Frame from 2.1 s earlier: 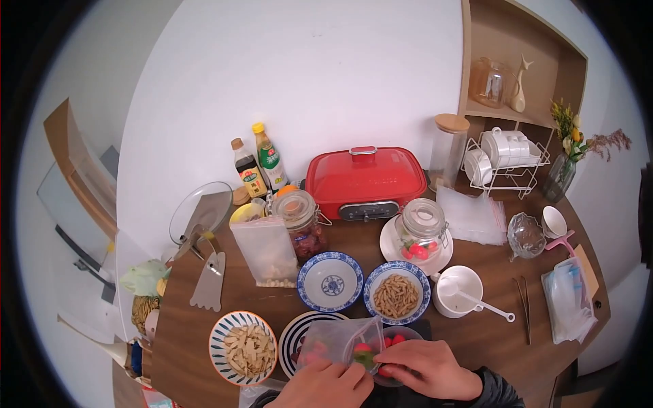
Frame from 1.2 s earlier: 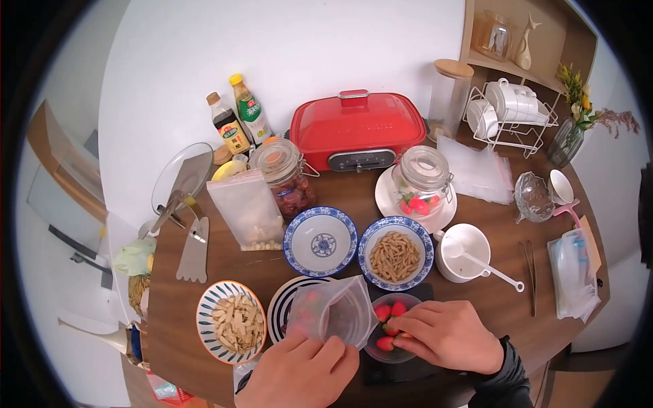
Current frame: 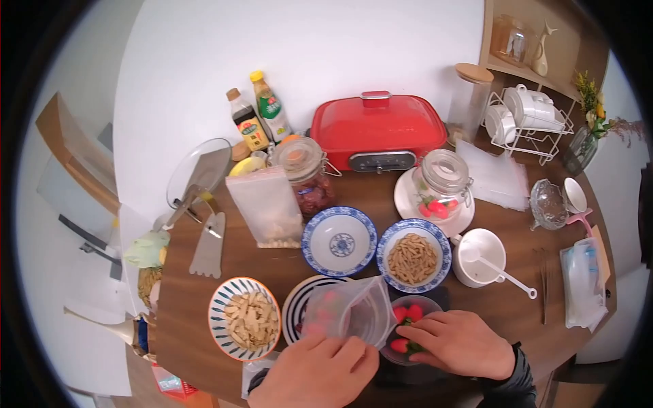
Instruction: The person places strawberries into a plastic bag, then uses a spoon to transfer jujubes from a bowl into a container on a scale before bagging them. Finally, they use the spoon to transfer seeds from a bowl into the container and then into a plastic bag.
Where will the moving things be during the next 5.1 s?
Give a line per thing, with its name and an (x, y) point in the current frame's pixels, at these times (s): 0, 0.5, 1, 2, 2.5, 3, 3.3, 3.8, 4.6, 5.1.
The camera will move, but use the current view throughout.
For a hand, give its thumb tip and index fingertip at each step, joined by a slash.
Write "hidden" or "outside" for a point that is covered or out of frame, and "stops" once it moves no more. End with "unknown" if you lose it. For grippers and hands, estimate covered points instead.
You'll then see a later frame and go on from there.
clear zip bag for strawberries: (348, 312) (344, 312) (341, 316) (324, 304) (339, 297) (349, 300) (354, 300) (354, 307) (361, 320) (347, 308)
left hand: (356, 372)/(368, 356) (354, 370)/(364, 355) (358, 374)/(365, 360) (322, 366)/(338, 341) (344, 355)/(357, 334) (356, 360)/(369, 338) (358, 363)/(372, 341) (353, 365)/(366, 354) (373, 388)/(386, 368) (349, 369)/(365, 345)
right hand: (413, 358)/(406, 331) (413, 361)/(401, 334) (417, 363)/(404, 332) (440, 331)/(437, 304) (426, 331)/(417, 312) (408, 336)/(416, 325) (408, 335)/(416, 328) (410, 337)/(415, 328) (427, 334)/(428, 315) (430, 349)/(425, 333)

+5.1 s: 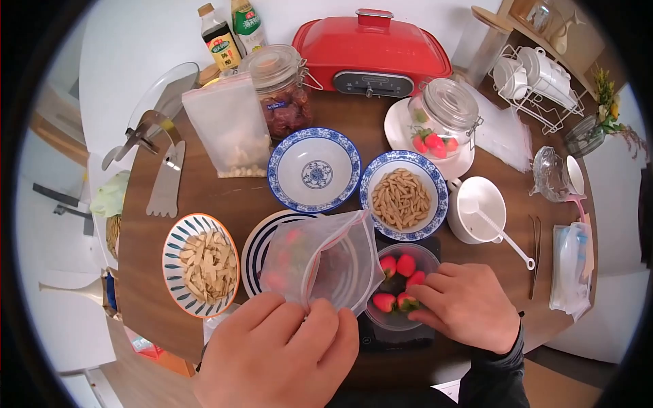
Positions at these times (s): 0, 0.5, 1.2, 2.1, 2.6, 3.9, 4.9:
clear zip bag for strawberries: (321, 261) (327, 264) (330, 256) (339, 256) (343, 256) (314, 249) (282, 234)
red strawberry: (407, 302) (407, 285) (321, 260) (330, 262) (330, 261) hidden hidden
red strawberry: (385, 302) (385, 302) (385, 302) (384, 301) (383, 300) (321, 260) (292, 243)
left hand: (324, 350)/(348, 320) (333, 349)/(354, 324) (314, 338)/(337, 318) (325, 341)/(352, 317) (327, 340)/(353, 317) (283, 333)/(297, 295) (246, 331)/(264, 285)
right hand: (421, 316)/(417, 296) (436, 304)/(435, 295) (420, 301)/(420, 280) (399, 309)/(397, 302) (402, 304)/(402, 296) (445, 272)/(451, 251) (436, 279)/(441, 251)

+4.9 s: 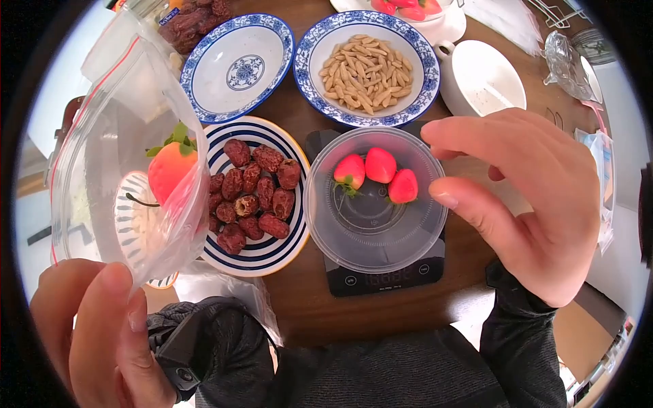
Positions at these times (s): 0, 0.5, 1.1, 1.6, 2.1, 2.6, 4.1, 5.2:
clear zip bag for strawberries: (131, 168) (126, 173) (125, 180) (131, 180) (137, 186) (160, 184) (142, 290) (102, 248)
red strawberry: (173, 173) (175, 180) (171, 188) (179, 188) (180, 190) (190, 185) hidden hidden
red strawberry: (403, 187) (403, 187) (403, 187) (403, 187) (403, 187) hidden (252, 239) (215, 207)
red strawberry: (349, 171) (349, 171) (349, 171) (349, 171) (349, 171) (349, 171) (349, 171) (363, 160)
left hand: (130, 329)/(101, 265) (136, 338)/(109, 275) (155, 314)/(139, 301) (139, 328)/(119, 283) (154, 321)/(130, 299) (189, 327)/(165, 307) outside (190, 398)/outside
right hand: (439, 191)/(441, 132) (425, 205)/(424, 141) (429, 209)/(427, 144) (435, 209)/(433, 143) (437, 217)/(425, 160) (407, 227)/(383, 188) (415, 368)/outside (386, 216)/(347, 183)

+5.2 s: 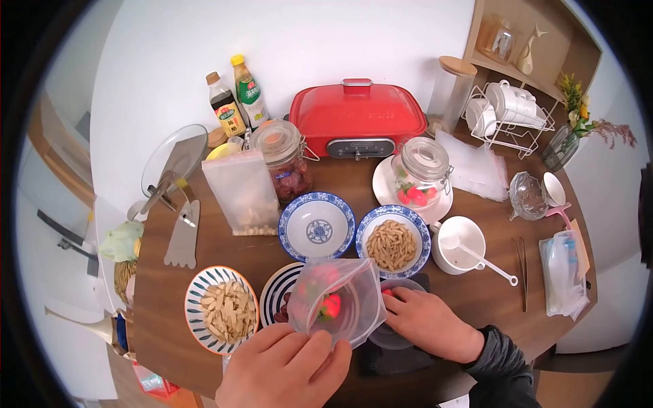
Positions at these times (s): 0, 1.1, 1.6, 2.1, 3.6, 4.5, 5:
clear zip bag for strawberries: (337, 301) (322, 302) (324, 301) (323, 303) outside outside outside
left hand: (327, 369)/(345, 349) (325, 362)/(334, 350) (327, 366)/(336, 353) (327, 367)/(334, 353) outside outside/(380, 406) outside
right hand: (398, 320)/(381, 304) (387, 326)/(375, 316) (388, 320)/(372, 307) (402, 334)/(396, 324) outside/(502, 358) outside outside

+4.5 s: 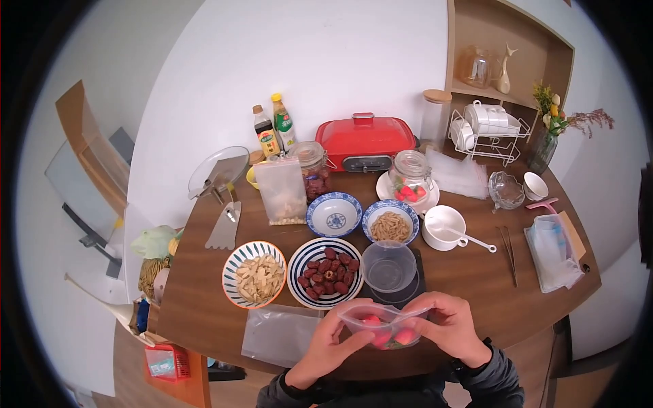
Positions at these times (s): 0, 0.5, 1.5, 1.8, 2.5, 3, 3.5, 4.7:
clear zip bag for strawberries: (383, 325) (390, 329) (401, 318) (398, 320) (400, 316) (382, 285) (381, 289) (260, 190)
left hand: (377, 335)/(375, 307) (371, 332)/(375, 324) (394, 318)/(392, 313) (393, 318)/(391, 312) (378, 326)/(382, 307) (378, 315)/(362, 280) (385, 318)/(367, 283) (250, 207)/(250, 191)
right hand: (408, 324)/(405, 313) (415, 323)/(415, 320) (402, 322)/(406, 313) (398, 325)/(401, 315) (420, 316)/(415, 310) (413, 305)/(410, 268) (401, 318)/(397, 288) (427, 297)/(421, 292)

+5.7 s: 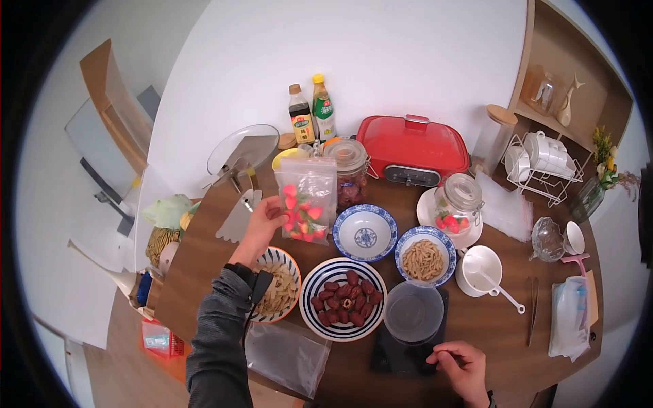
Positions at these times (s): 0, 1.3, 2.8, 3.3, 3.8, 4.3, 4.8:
blue-striped bowl of jujubes: (343, 299) (343, 299) (343, 299) (344, 298) (346, 302) (336, 298) (358, 278)
left hand: (287, 218)/(282, 200) (305, 385)/(314, 380) (307, 343)/(307, 337) (315, 323)/(316, 332) (317, 324)/(322, 326) (303, 322)/(306, 322) (315, 297)/(319, 299)
right hand: (440, 354)/(435, 348) (425, 390)/(422, 384) (418, 362)/(416, 361) (433, 325)/(433, 339) (444, 321)/(444, 335) (445, 323)/(445, 338) (434, 328)/(430, 340)

